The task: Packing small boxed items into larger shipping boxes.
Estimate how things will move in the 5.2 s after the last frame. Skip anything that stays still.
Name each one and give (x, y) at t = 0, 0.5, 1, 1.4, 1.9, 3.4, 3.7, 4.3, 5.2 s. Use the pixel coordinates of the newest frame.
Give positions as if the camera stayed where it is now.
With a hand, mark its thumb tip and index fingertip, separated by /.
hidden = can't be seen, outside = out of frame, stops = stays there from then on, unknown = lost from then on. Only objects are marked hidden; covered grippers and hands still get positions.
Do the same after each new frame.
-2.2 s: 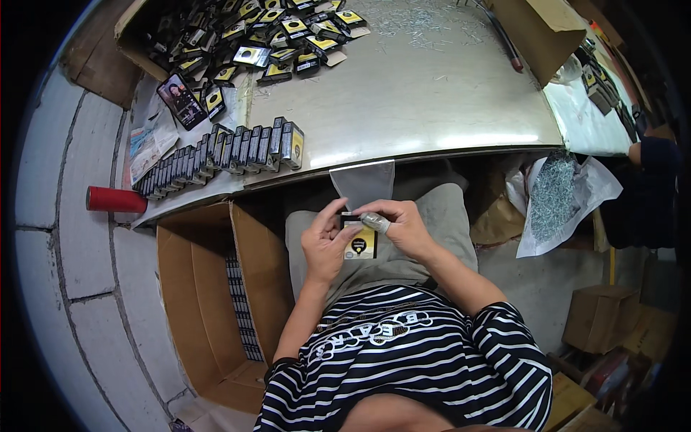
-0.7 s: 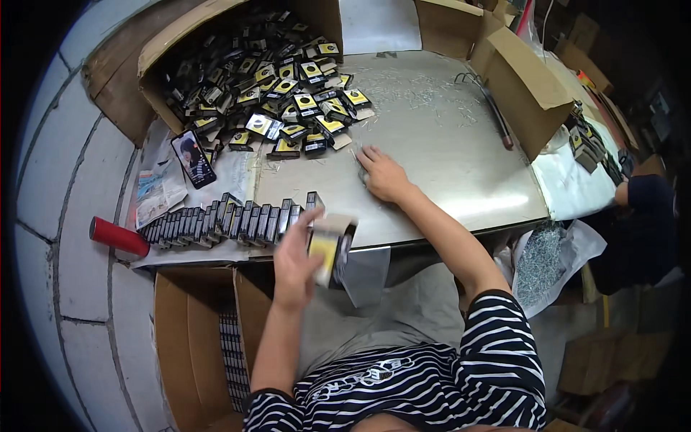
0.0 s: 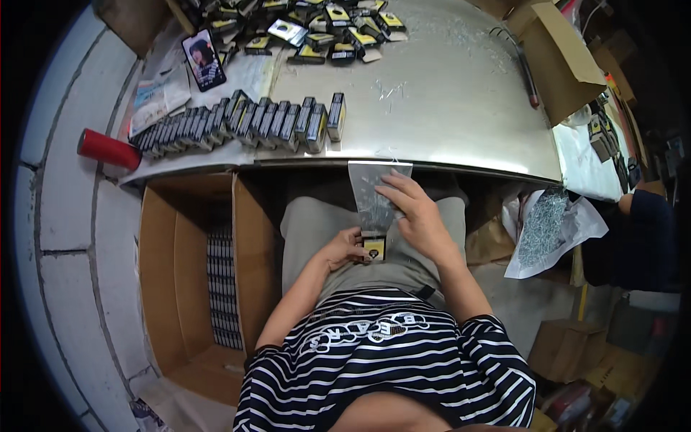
small black and yellow box: (373, 248) (370, 252) (370, 239) (362, 225) (367, 223) (416, 220) (347, 130) (346, 123) (346, 123)
small black and yellow box: hidden hidden hidden hidden hidden (397, 23) (397, 23) (394, 27) (354, 271)
bunch of silver paper clips: hidden hidden hidden hidden hidden hidden (482, 58) (456, 52) (358, 97)
left hand: (368, 255)/(373, 238) (375, 263)/(381, 251) (375, 226)/(355, 183) (359, 220)/(357, 200) (368, 231)/(349, 198) (421, 198)/(424, 176) (367, 91)/(368, 78) (390, 36)/(398, 28) (354, 247)/(350, 235)
right hand: (407, 216)/(386, 187) (386, 252)/(374, 237) (383, 224)/(372, 210) (390, 204)/(383, 191) (393, 198)/(373, 185) (424, 198)/(417, 183) (493, 93)/(493, 77) (456, 63)/(466, 50) (357, 104)/(351, 80)

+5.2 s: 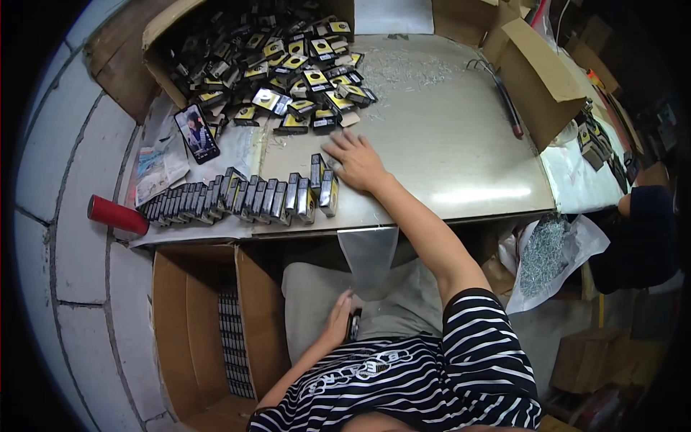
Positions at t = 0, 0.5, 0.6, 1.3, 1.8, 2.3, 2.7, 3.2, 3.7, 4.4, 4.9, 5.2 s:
small black and yellow box: (354, 324) (343, 306) (363, 305) (366, 316) (363, 300) (358, 291) (357, 299) (356, 301) (349, 185) (333, 198) stops
small black and yellow box: hidden hidden hidden hidden hidden hidden hidden hidden hidden (342, 77) (317, 287) (363, 307)
bunch of silver paper clips: (339, 158) (353, 189) (355, 211) hidden hidden hidden hidden hidden hidden hidden hidden hidden
bunch of silver paper clips: hidden hidden hidden hidden hidden hidden hidden hidden (400, 84) (388, 84) (390, 167) (363, 196)
left hand: (352, 303)/(348, 291) (351, 295)/(346, 287) (372, 298)/(367, 292) (365, 316)/(369, 299) (350, 297)/(352, 271) (361, 299)/(345, 269) (361, 295)/(335, 264) (356, 298)/(332, 262) (359, 186)/(352, 176) (343, 98)/(345, 84) (311, 286)/(306, 267) (363, 301)/(362, 288)
right hand: (338, 165)/(329, 142) (354, 191)/(344, 164) (353, 207)/(344, 183) (384, 306)/(370, 296) (369, 294)/(357, 285) (380, 265)/(366, 263) (361, 280)/(350, 275) (367, 284)/(357, 279) (408, 243)/(400, 220) (390, 98)/(393, 79) (402, 153)/(404, 130) (360, 186)/(355, 163)

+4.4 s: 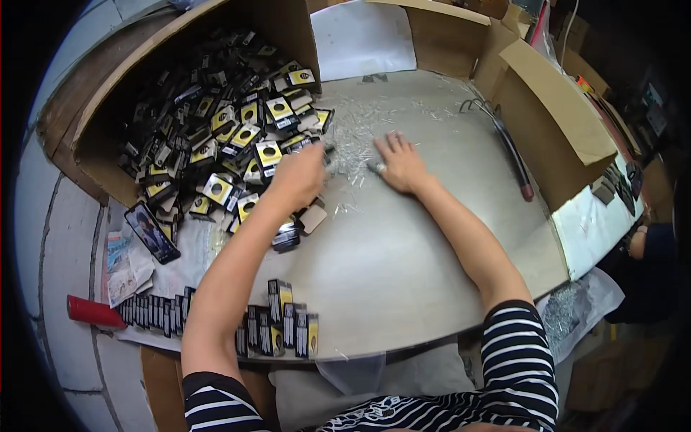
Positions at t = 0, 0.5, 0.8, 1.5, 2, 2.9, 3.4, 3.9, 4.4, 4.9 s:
small black and yellow box: (314, 154) (304, 398) (360, 394) (369, 395) (365, 407) (352, 403) (391, 382) (323, 320) stops
small black and yellow box: hidden (301, 204) (301, 204) (301, 204) (301, 204) (301, 204) (301, 204) (305, 205) (296, 348) (364, 392)
bunch of silver paper clips: (375, 151) (378, 289) (347, 318) hidden hidden hidden hidden hidden hidden hidden
bunch of silver paper clips: hidden hidden hidden hidden (358, 175) (358, 175) (358, 175) (350, 165) (368, 257) (356, 344)
left hand: (320, 177)/(320, 156) (299, 402)/(292, 380) (359, 392)/(357, 377) (374, 399)/(379, 387) (361, 412)/(358, 392) (354, 407)/(319, 374) (389, 374)/(387, 360) (300, 197)/(314, 176) (312, 360)/(299, 335) (364, 394)/(363, 381)
right hand: (379, 164)/(381, 138) (394, 255)/(396, 223) (345, 293)/(338, 265) (374, 409)/(367, 398) (370, 405)/(360, 383) (358, 393)/(353, 385) (409, 373)/(405, 346) (351, 152)/(359, 133) (373, 269)/(371, 233) (355, 325)/(349, 297)

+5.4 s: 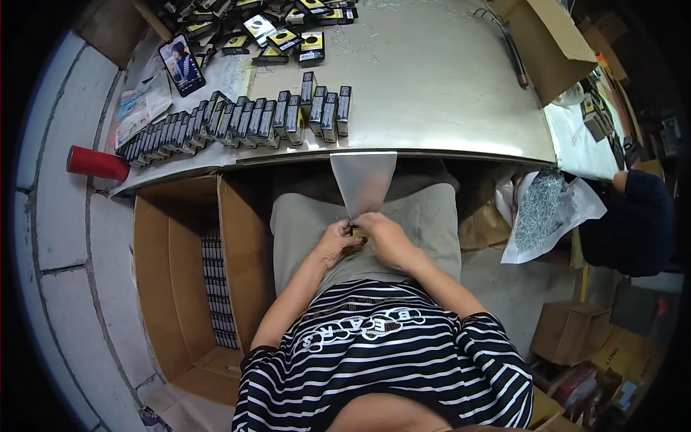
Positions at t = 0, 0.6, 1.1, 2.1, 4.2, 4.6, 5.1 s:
small black and yellow box: (357, 232) (359, 231) (358, 220) (369, 229) (355, 103) stops
small black and yellow box: hidden hidden hidden hidden (397, 143) (308, 246) (304, 246)
bunch of silver paper clips: hidden hidden hidden hidden (384, 75) (406, 101) (386, 118)
left hand: (361, 242)/(363, 223) (358, 225)/(348, 195) (361, 229)/(340, 195) (366, 233)/(341, 187) (397, 173)/(397, 136) (307, 264)/(309, 239) (306, 241)/(297, 225)
right hand: (377, 235)/(359, 218) (381, 230)/(368, 220) (387, 182)/(368, 181) (370, 205)/(365, 201) (383, 77)/(379, 54) (432, 91)/(435, 69) (395, 104)/(389, 79)

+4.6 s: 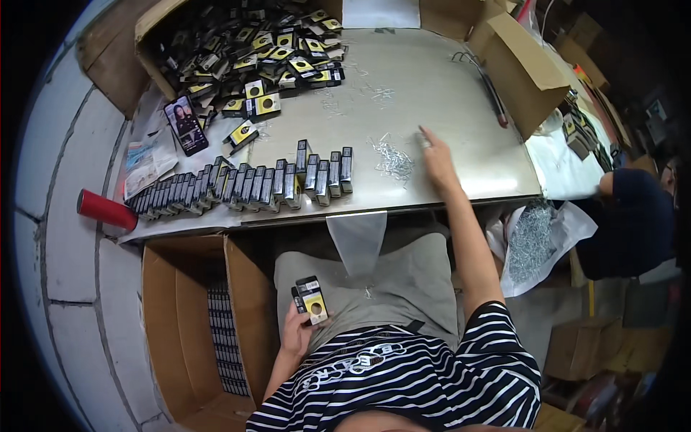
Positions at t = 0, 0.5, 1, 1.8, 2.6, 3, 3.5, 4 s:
small black and yellow box: (312, 301) (308, 301) (362, 292) (362, 296) (370, 291) (365, 285) (356, 288) (365, 293)
bunch of silver paper clips: (395, 161) (378, 179) (357, 232) hidden hidden hidden hidden hidden
left hand: (311, 317)/(313, 294) (310, 296)/(301, 282) (362, 290)/(363, 279) (366, 296)/(368, 285) (368, 298)/(357, 267) (374, 299)/(354, 270) (363, 284)/(333, 247) (370, 288)/(354, 252)
right hand: (418, 149)/(419, 126) (385, 165)/(377, 141) (361, 234)/(356, 205) (367, 296)/(356, 286) (372, 272)/(366, 239) (381, 258)/(351, 240) (365, 274)/(356, 267) (376, 275)/(367, 267)

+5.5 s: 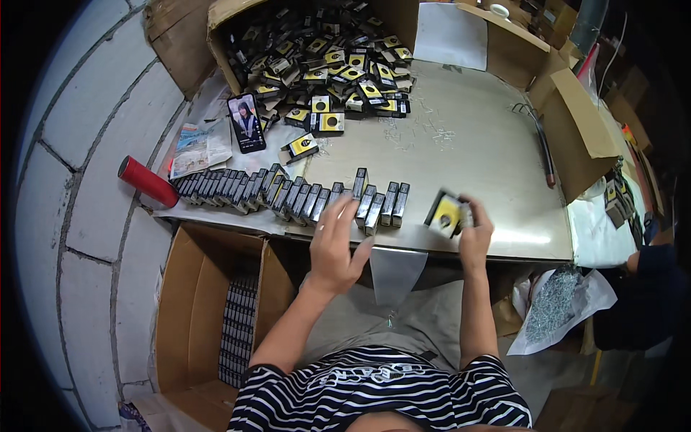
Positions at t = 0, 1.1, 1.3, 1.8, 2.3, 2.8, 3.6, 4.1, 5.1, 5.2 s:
small black and yellow box: (446, 214) (396, 214) (386, 213) (406, 212) (404, 213) (464, 209) hidden hidden hidden hidden
row of small black boxes: (323, 204) (338, 206) (324, 205) (328, 205) (333, 205) (375, 199) (366, 210) (153, 278) (268, 271) (271, 267)
left hand: (371, 236)/(358, 204) (356, 190)/(340, 172) (298, 166)/(281, 153) (259, 181)/(245, 177) (273, 178)/(258, 185) (307, 199)/(288, 187) (313, 202)/(303, 203) (122, 313)/(110, 310) (231, 274)/(231, 274) (234, 270)/(236, 269)
right hand: (458, 212)/(457, 196) (395, 228)/(388, 184) (389, 227)/(379, 180) (395, 215)/(399, 177) (403, 209)/(415, 205) (440, 221)/(469, 193) (456, 192)/(465, 201) (193, 225)/(197, 231) (319, 255)/(328, 253) (319, 251)/(328, 250)

